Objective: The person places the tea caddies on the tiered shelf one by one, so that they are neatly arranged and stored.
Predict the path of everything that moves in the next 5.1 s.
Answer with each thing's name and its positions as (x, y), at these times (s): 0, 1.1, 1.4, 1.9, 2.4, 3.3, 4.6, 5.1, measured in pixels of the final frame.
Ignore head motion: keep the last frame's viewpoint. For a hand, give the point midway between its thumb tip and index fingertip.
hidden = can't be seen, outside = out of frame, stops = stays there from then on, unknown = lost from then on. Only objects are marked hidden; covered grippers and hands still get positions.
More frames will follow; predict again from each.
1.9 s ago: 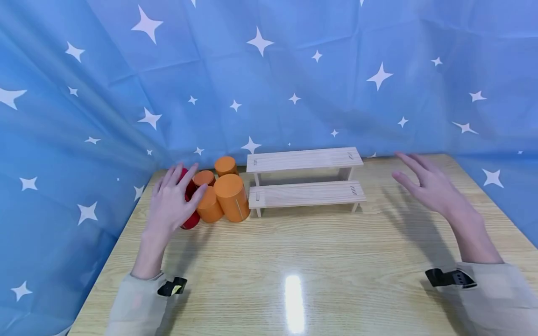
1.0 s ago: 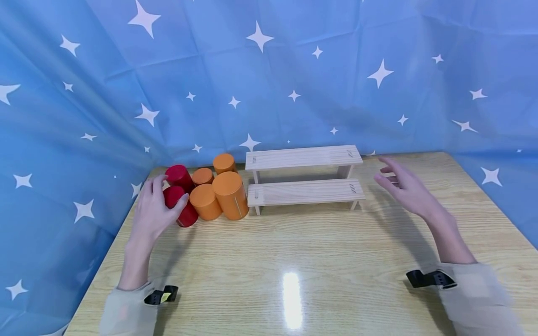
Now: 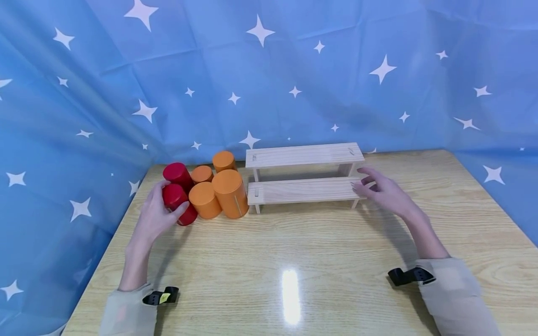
red cylindrical tea caddy: (180, 204) (170, 196) (162, 189) (167, 182) (186, 177) (265, 176) (318, 175) (336, 172)
left hand: (183, 195) (176, 187) (168, 181) (176, 175) (199, 170) (276, 171) (330, 165) (346, 164)

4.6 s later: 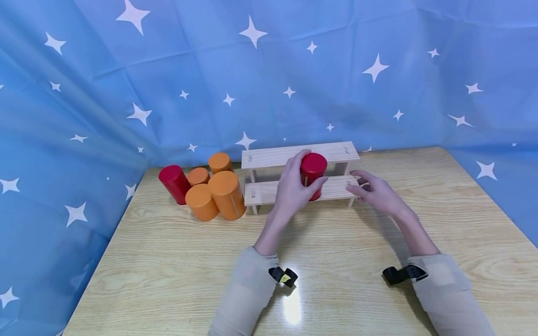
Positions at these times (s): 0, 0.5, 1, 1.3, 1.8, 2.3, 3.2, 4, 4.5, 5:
red cylindrical tea caddy: (313, 175) (330, 172) stops
left hand: (325, 164) (341, 163) (349, 160) (349, 159) (343, 153) (334, 149) (320, 154) (261, 170) (220, 178) (208, 185)

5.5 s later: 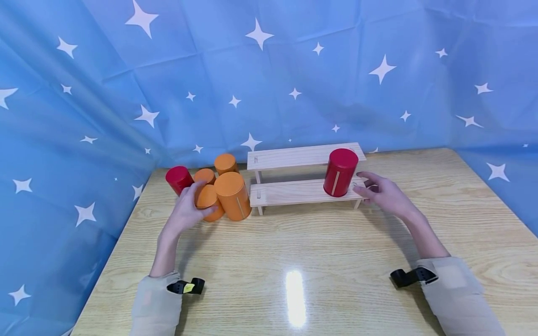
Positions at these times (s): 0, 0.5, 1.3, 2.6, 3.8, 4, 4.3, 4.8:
short wide orange tea caddy: (209, 203) (204, 198) (186, 181) (265, 190) (306, 185) stops
left hand: (217, 195) (211, 190) (192, 171) (277, 184) (316, 176) (318, 175) (318, 174) (313, 166)

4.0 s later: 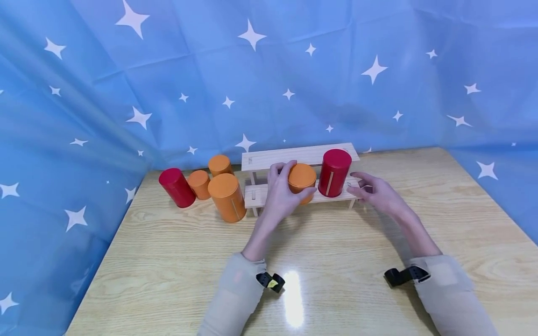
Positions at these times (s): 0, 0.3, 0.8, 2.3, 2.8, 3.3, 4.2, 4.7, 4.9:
large tall orange tea caddy: (227, 198) (227, 198) (227, 198) (227, 198) (229, 199) (224, 193) (250, 187) (261, 182) (263, 180)
left hand: (312, 175) (312, 175) (306, 166) (238, 183) (236, 187) (231, 180) (258, 174) (270, 168) (273, 166)

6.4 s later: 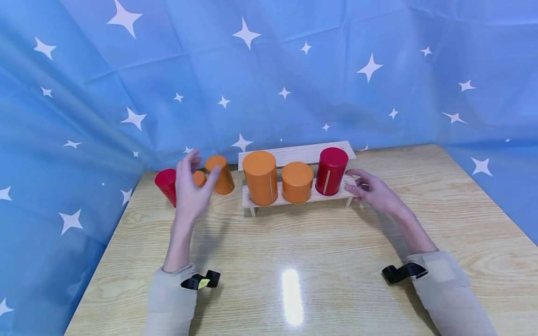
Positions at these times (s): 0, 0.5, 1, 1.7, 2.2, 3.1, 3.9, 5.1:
red cylindrical tea caddy: (169, 187) (169, 187) (174, 188) (173, 188) (166, 179) (196, 137) (259, 114) (317, 133)
left hand: (215, 160) (176, 169) (173, 181) (175, 181) (168, 172) (199, 130) (267, 106) (326, 121)

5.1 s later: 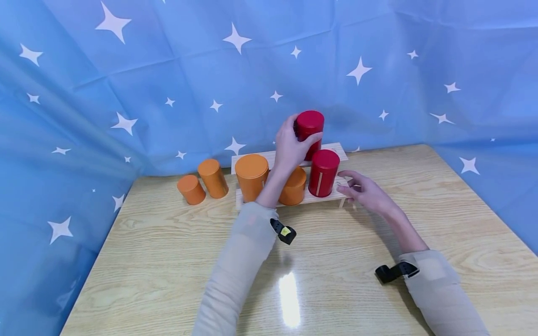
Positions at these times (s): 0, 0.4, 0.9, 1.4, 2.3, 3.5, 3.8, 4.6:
red cylindrical tea caddy: (308, 135) (314, 134) (319, 134) stops
left hand: (317, 123) (322, 122) (328, 124) (324, 120) (288, 113) (203, 154) (197, 166) (193, 181)

